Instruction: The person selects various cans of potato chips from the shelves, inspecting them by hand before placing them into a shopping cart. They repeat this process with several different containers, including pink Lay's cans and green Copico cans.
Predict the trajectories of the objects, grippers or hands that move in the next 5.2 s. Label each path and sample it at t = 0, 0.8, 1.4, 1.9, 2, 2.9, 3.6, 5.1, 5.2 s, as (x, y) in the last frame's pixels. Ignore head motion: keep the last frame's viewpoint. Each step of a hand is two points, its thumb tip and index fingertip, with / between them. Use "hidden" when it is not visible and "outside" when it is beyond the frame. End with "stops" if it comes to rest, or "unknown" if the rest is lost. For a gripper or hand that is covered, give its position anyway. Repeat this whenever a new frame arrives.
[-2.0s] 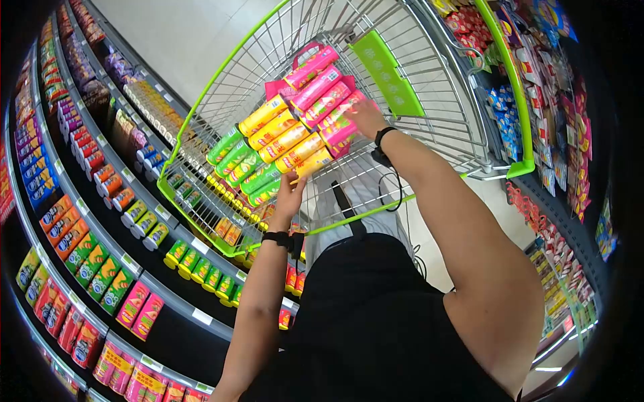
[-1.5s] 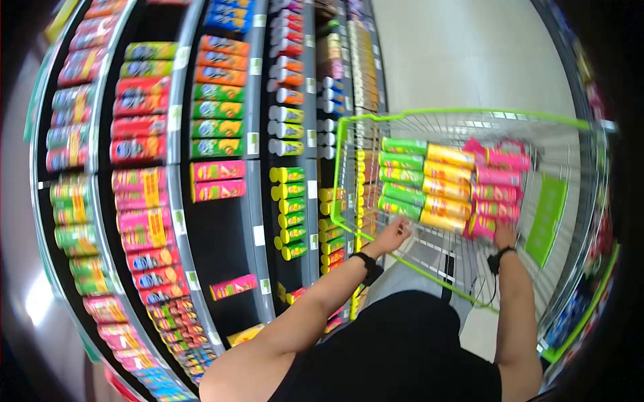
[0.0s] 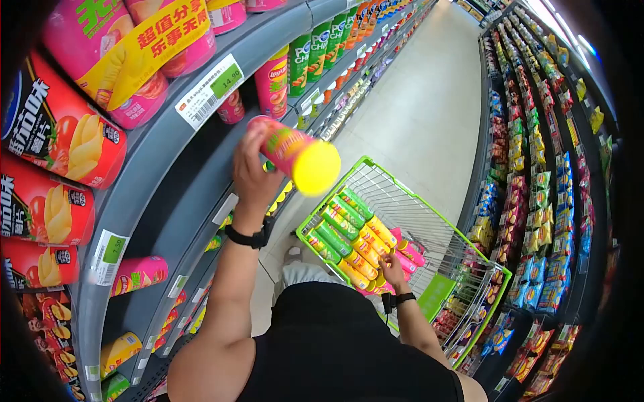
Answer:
pink Lay's chip can: (290, 151) (416, 235) (430, 256) (431, 257) (431, 257) (417, 250) (429, 271) (391, 282) (396, 281)
left hand: (287, 153)/(265, 133) (418, 240)/(416, 217) (434, 261)/(435, 239) (436, 262)/(437, 241) (436, 262)/(437, 241) (414, 251)/(415, 230) (439, 273)/(437, 253) (330, 171)/(322, 159) (297, 145)/(277, 132)
right hand: (378, 262)/(381, 258) (399, 272)/(417, 245) (431, 278)/(415, 255) (430, 275)/(416, 254) (431, 275)/(417, 253) (396, 283)/(412, 252) (408, 282)/(429, 265) (398, 278)/(408, 267) (402, 276)/(410, 266)

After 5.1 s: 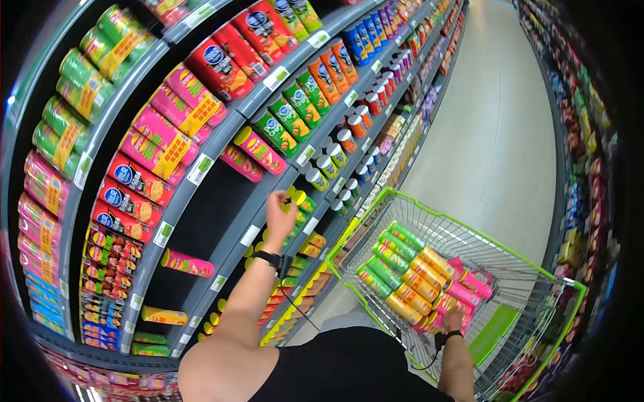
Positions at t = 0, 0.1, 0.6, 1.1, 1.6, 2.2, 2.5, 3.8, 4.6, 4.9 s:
pink Lay's chip can: (243, 164) (243, 164) (249, 168) (240, 217) (308, 252) (310, 251) (299, 271) (338, 300) (321, 286) (344, 301)
left hand: (294, 203)/(284, 195) (270, 188)/(252, 183) (248, 157)/(236, 157) (246, 217)/(225, 207) (295, 269)/(296, 236) (287, 257)/(289, 223) (285, 279)/(278, 246) (320, 326)/(294, 286) (315, 297)/(292, 264) (326, 315)/(316, 274)
right hand: (443, 317)/(458, 304) (441, 314)/(455, 302) (439, 314)/(451, 308) (412, 289)/(417, 284) (305, 269)/(308, 250) (319, 281)/(329, 261) (311, 300)/(313, 279) (360, 325)/(360, 304) (335, 315)/(338, 292) (358, 326)/(357, 302)

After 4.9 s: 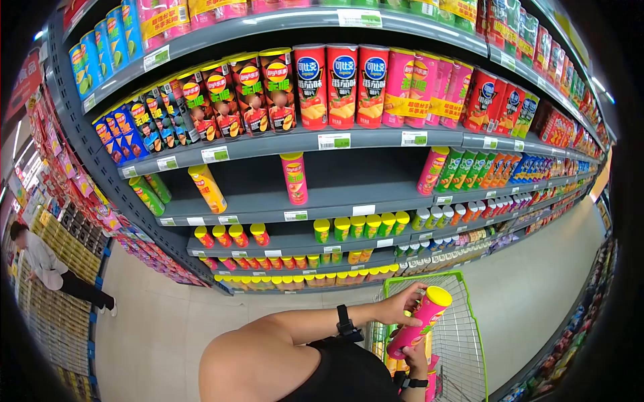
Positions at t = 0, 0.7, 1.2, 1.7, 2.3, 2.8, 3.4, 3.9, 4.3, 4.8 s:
pink Lay's chip can: (419, 323) (423, 365) (399, 364) (396, 357) (400, 356) (400, 356) (400, 356) (400, 356) hidden hidden
pink Lay's chip can: (433, 171) (433, 171) (433, 171) (433, 171) (433, 171) (436, 164) (418, 173) (433, 275) (432, 337) (439, 330)
left hand: (419, 324)/(430, 289) (398, 377)/(407, 360) (378, 386)/(385, 379) (374, 371)/(375, 363) (418, 233)/(417, 225) (440, 178)/(416, 155) (420, 191)/(419, 172) (431, 292)/(438, 272) (430, 346)/(444, 332) (438, 335)/(453, 309)
right hand: (401, 347)/(408, 329) (413, 376)/(431, 369) (387, 378)/(398, 374) (387, 367)/(397, 365) (401, 365)/(409, 366) (404, 366)/(410, 367) (417, 355)/(420, 352) (433, 339)/(439, 333) (412, 351)/(420, 338) (424, 340)/(440, 330)

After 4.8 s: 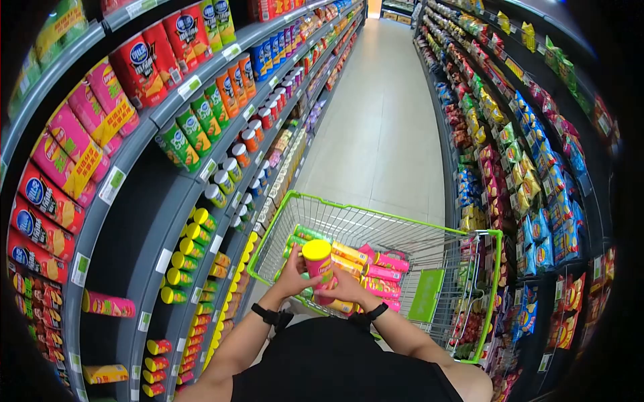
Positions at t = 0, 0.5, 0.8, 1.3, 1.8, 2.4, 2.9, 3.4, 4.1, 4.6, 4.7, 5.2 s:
pink Lay's chip can: (320, 270) (314, 269) (317, 284) (305, 274) (285, 271) (269, 253) (271, 247) (278, 248) (278, 254) (288, 252) (295, 252) (350, 246)
left hand: (322, 278)/(308, 244) (321, 276)/(307, 253) (315, 286)/(309, 259) (306, 276)/(294, 249) (282, 265)/(277, 244) (275, 256)/(270, 239) (267, 246)/(262, 227) (276, 245)/(273, 228) (276, 255)/(272, 231) (288, 253)/(283, 229) (296, 252)/(290, 229) (328, 289)/(322, 283)
right hand: (318, 293)/(321, 269) (316, 294)/(320, 270) (315, 304)/(313, 282) (307, 295)/(313, 270) (287, 283)/(292, 263) (279, 273)/(281, 247) (288, 254)/(273, 258) (293, 257)/(279, 256) (295, 266)/(281, 261) (303, 264)/(289, 260) (309, 264)/(294, 260) (351, 262)/(354, 255)

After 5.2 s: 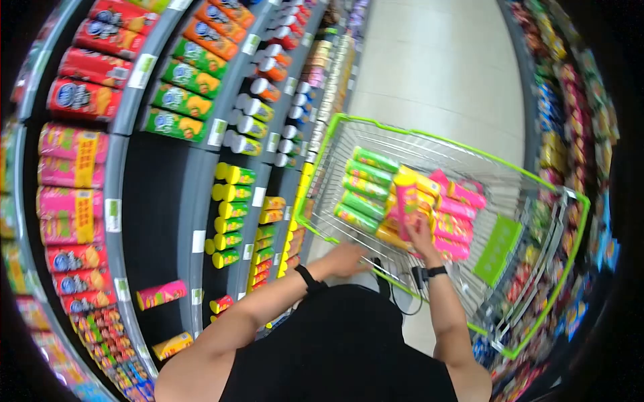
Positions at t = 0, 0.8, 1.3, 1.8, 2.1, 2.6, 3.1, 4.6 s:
pink Lay's chip can: (406, 206) (420, 187) (426, 122) stops
green-trimmed wire shopping cart: (441, 221) (441, 221) (441, 221) (450, 164) (440, 148) (450, 135) (456, 119) (452, 112)
left hand: (369, 269)/(366, 254) (385, 258)/(385, 247) (388, 246)/(387, 239) (381, 222)/(383, 212) (370, 200)/(374, 190) (379, 173)/(376, 162) (400, 162)/(396, 145) (189, 131)/(172, 141)
right hand: (406, 224)/(412, 213) (427, 205)/(431, 189) (409, 210)/(417, 196) (372, 223)/(371, 197) (381, 205)/(374, 177) (384, 184)/(376, 174) (409, 174)/(401, 168) (412, 156)/(417, 156)

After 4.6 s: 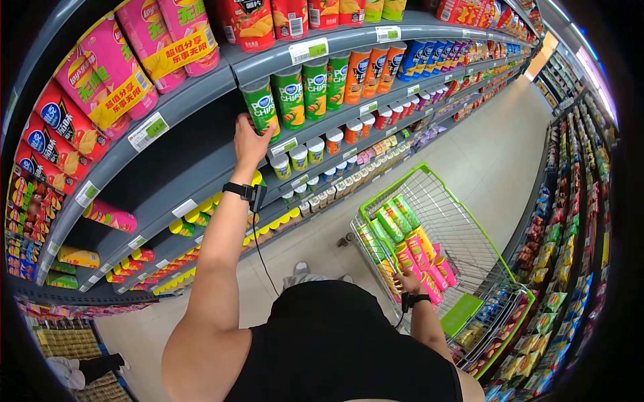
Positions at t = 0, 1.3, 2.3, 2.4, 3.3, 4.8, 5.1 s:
green Copico chip can: (262, 109) (265, 106) (380, 225) (386, 223) (378, 217) (433, 213) (407, 230)
left hand: (274, 127)/(252, 117) (277, 128)/(255, 112) (358, 261)/(364, 228) (359, 265)/(366, 238) (364, 257)/(362, 226) (351, 231)/(347, 229) (359, 238)/(356, 231)
right hand: (394, 275)/(395, 275) (387, 276)/(385, 274) (390, 220)/(380, 206) (396, 218)/(383, 202) (371, 218)/(386, 202) (425, 210)/(440, 215) (400, 239)/(408, 231)

